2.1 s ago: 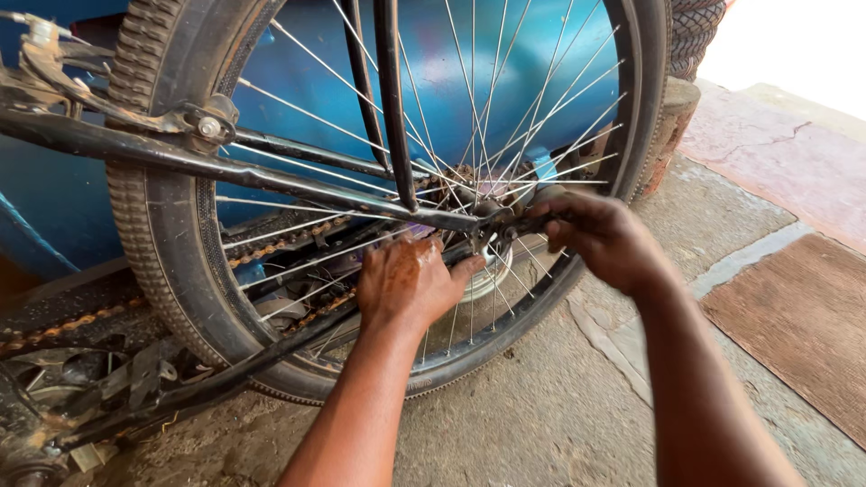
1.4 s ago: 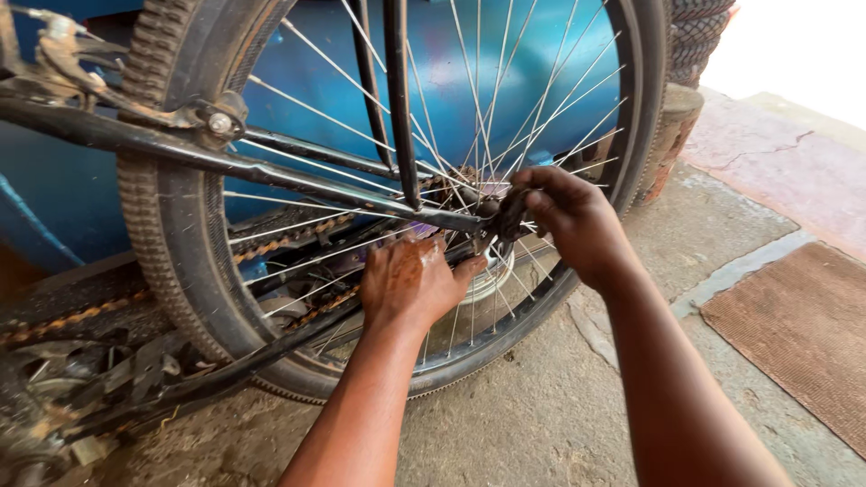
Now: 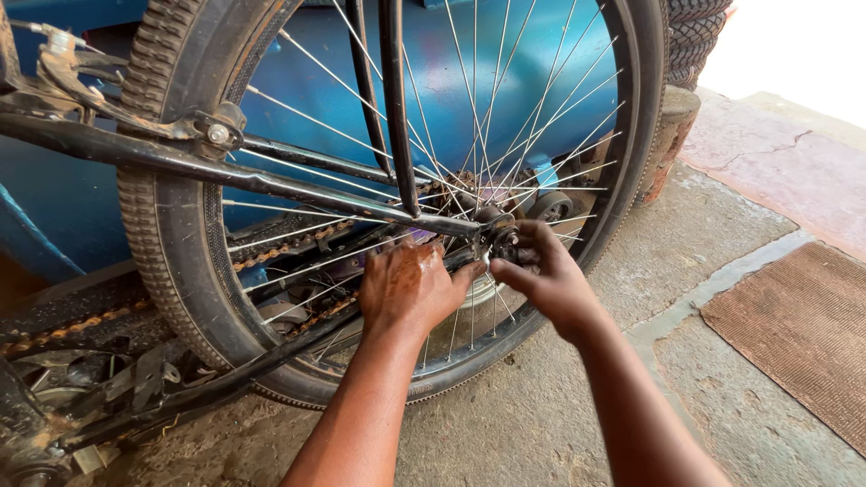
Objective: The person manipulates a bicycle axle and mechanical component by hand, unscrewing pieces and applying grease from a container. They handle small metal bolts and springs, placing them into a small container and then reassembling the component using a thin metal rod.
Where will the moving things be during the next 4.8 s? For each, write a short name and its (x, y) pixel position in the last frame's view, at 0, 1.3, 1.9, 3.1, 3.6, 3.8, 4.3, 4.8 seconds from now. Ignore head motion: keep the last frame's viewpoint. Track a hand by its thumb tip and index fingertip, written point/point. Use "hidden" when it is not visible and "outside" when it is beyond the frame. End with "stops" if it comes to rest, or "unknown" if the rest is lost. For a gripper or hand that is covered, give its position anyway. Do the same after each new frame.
right hand: (494, 265)/(507, 232) (505, 241)/(519, 234) (510, 243)/(515, 236) (501, 242)/(506, 237) (500, 239)/(516, 246) (496, 246)/(511, 251) (495, 242)/(519, 251) (497, 232)/(516, 248)

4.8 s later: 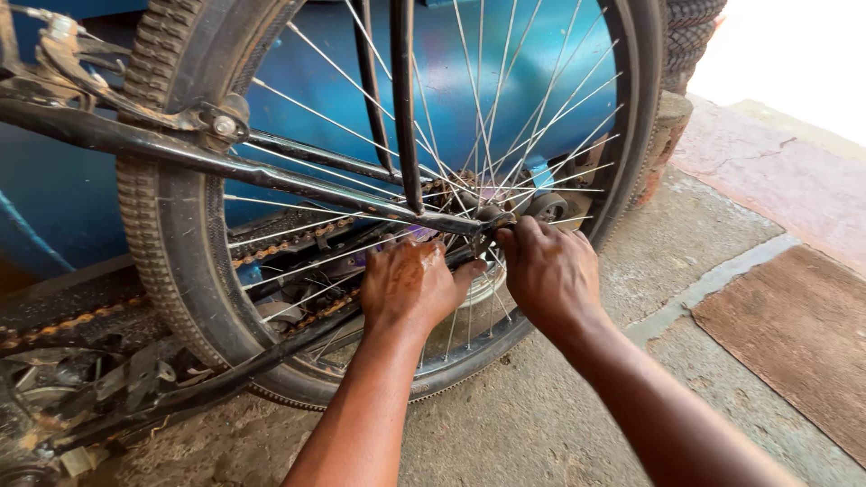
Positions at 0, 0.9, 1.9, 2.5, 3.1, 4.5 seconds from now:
black metal kickstand bracket: (501, 225) (512, 242) (522, 235) (521, 233) (518, 237) (533, 364)
right hand: (501, 227)/(519, 244) (542, 244)/(521, 265) (530, 249)/(530, 235) (539, 238)/(539, 217) (523, 261)/(521, 236) (518, 363)/(522, 369)

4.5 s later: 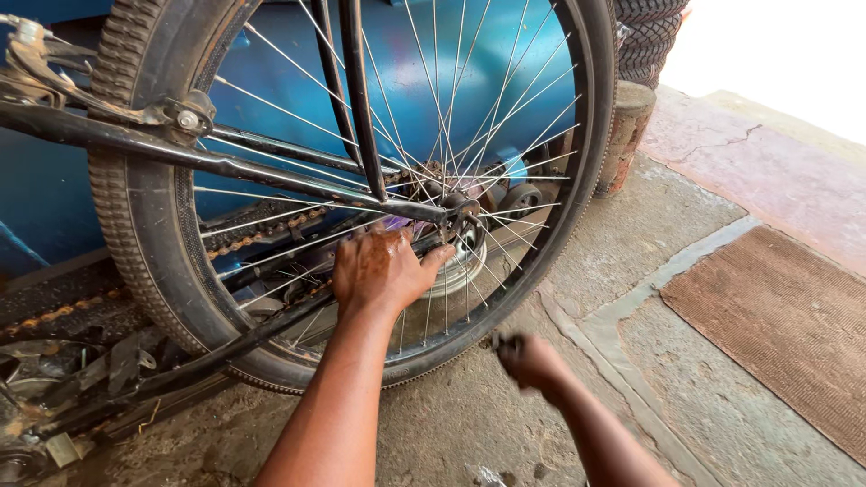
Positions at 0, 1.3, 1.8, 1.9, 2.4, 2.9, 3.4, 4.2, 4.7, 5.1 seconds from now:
black metal kickstand bracket: (509, 349) (416, 416) (255, 226) (232, 214) outside hidden hidden hidden hidden hidden
left hand: (451, 252)/(403, 242) (408, 276)/(385, 256) (263, 187)/(288, 202) (262, 196)/(267, 206) outside unknown
right hand: (494, 348)/(499, 354) (424, 413)/(426, 418) (245, 273)/(242, 247) (231, 236)/(230, 212) outside unknown

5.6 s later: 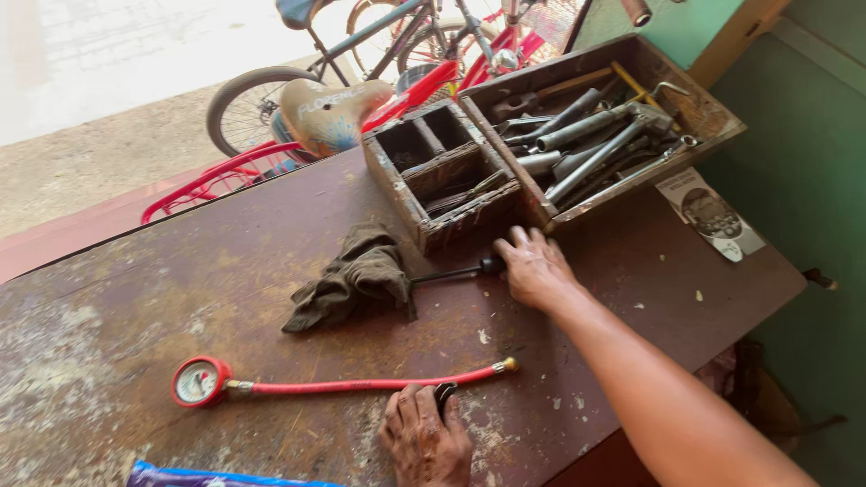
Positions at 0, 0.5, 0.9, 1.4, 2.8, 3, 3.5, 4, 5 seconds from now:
black metal kickstand bracket: (442, 395) (431, 396) outside hidden outside outside outside hidden hidden
black kickstand rod with grey sleeve: (467, 272) (602, 258) outside hidden outside outside outside outside outside
dark greasy rag: (352, 281) (430, 293) (412, 332) (412, 332) hidden hidden hidden hidden hidden
left hand: (453, 397)/(429, 386) (440, 399)/(432, 386) outside unknown
right hand: (506, 269)/(497, 243) (680, 276)/(665, 230) outside unknown

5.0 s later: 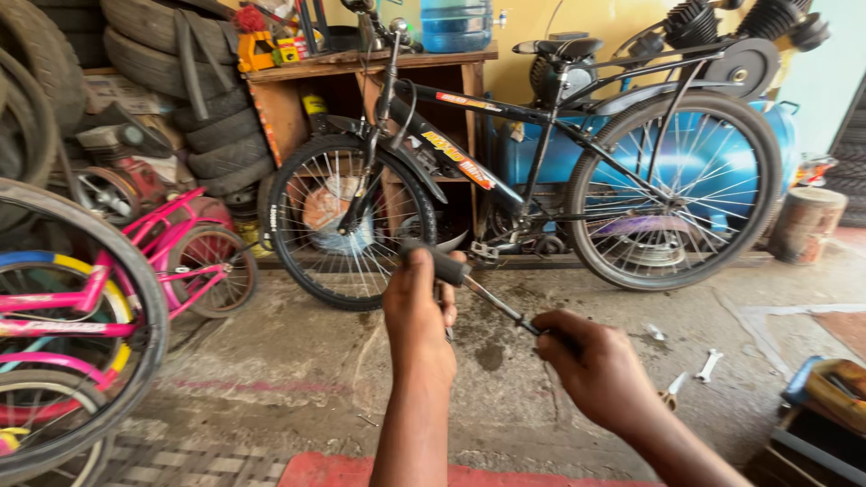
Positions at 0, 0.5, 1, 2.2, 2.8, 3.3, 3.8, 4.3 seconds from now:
black metal kickstand bracket: (436, 281) (424, 304) (449, 293) (509, 302) (460, 303) (461, 323) (449, 284) (462, 276)
black kickstand rod with grey sleeve: (536, 330) (573, 335) (561, 332) (558, 323) (582, 329) (580, 328) (593, 321) (599, 321)
left hand: (417, 250)/(441, 259) (386, 274)/(411, 270) (443, 258)/(438, 248) (552, 290)/(544, 296) (425, 251)/(468, 247) (438, 296)/(448, 303) (475, 280)/(466, 268) (470, 266)/(466, 256)
right hand: (543, 344)/(538, 332) (553, 333)/(550, 318) (552, 333)/(548, 318) (553, 323)/(557, 312) (560, 327)/(554, 322) (561, 324)/(559, 318) (575, 317)/(573, 304) (574, 319)/(571, 305)

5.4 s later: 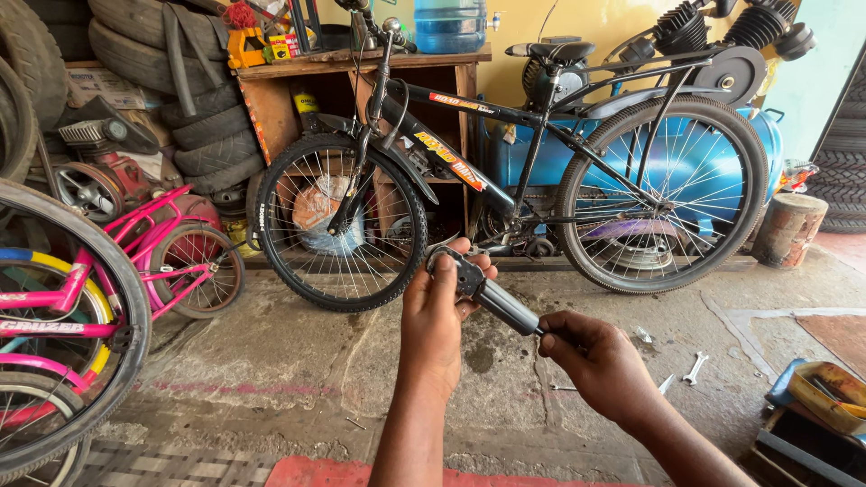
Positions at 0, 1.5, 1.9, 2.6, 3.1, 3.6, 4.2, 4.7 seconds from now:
black metal kickstand bracket: (457, 272) (398, 269) (417, 269) (484, 210) (596, 236) (637, 247) (743, 238) (763, 234)
black kickstand rod with grey sleeve: (560, 344) (512, 365) (524, 364) (559, 379) (649, 389) (671, 384) (721, 369) (723, 367)
left hand: (443, 259)/(466, 245) (344, 262)/(412, 251) (370, 262)/(427, 245) (471, 199)/(502, 209) (557, 215)/(616, 225) (611, 229)/(662, 236) (720, 213)/(766, 240) (737, 204)/(790, 241)
right hand: (540, 341)/(539, 332) (501, 357)/(504, 349) (510, 351)/(518, 336) (543, 344)/(535, 356) (641, 373)/(623, 377) (676, 337)/(648, 329) (714, 359)/(686, 349) (709, 354)/(682, 347)

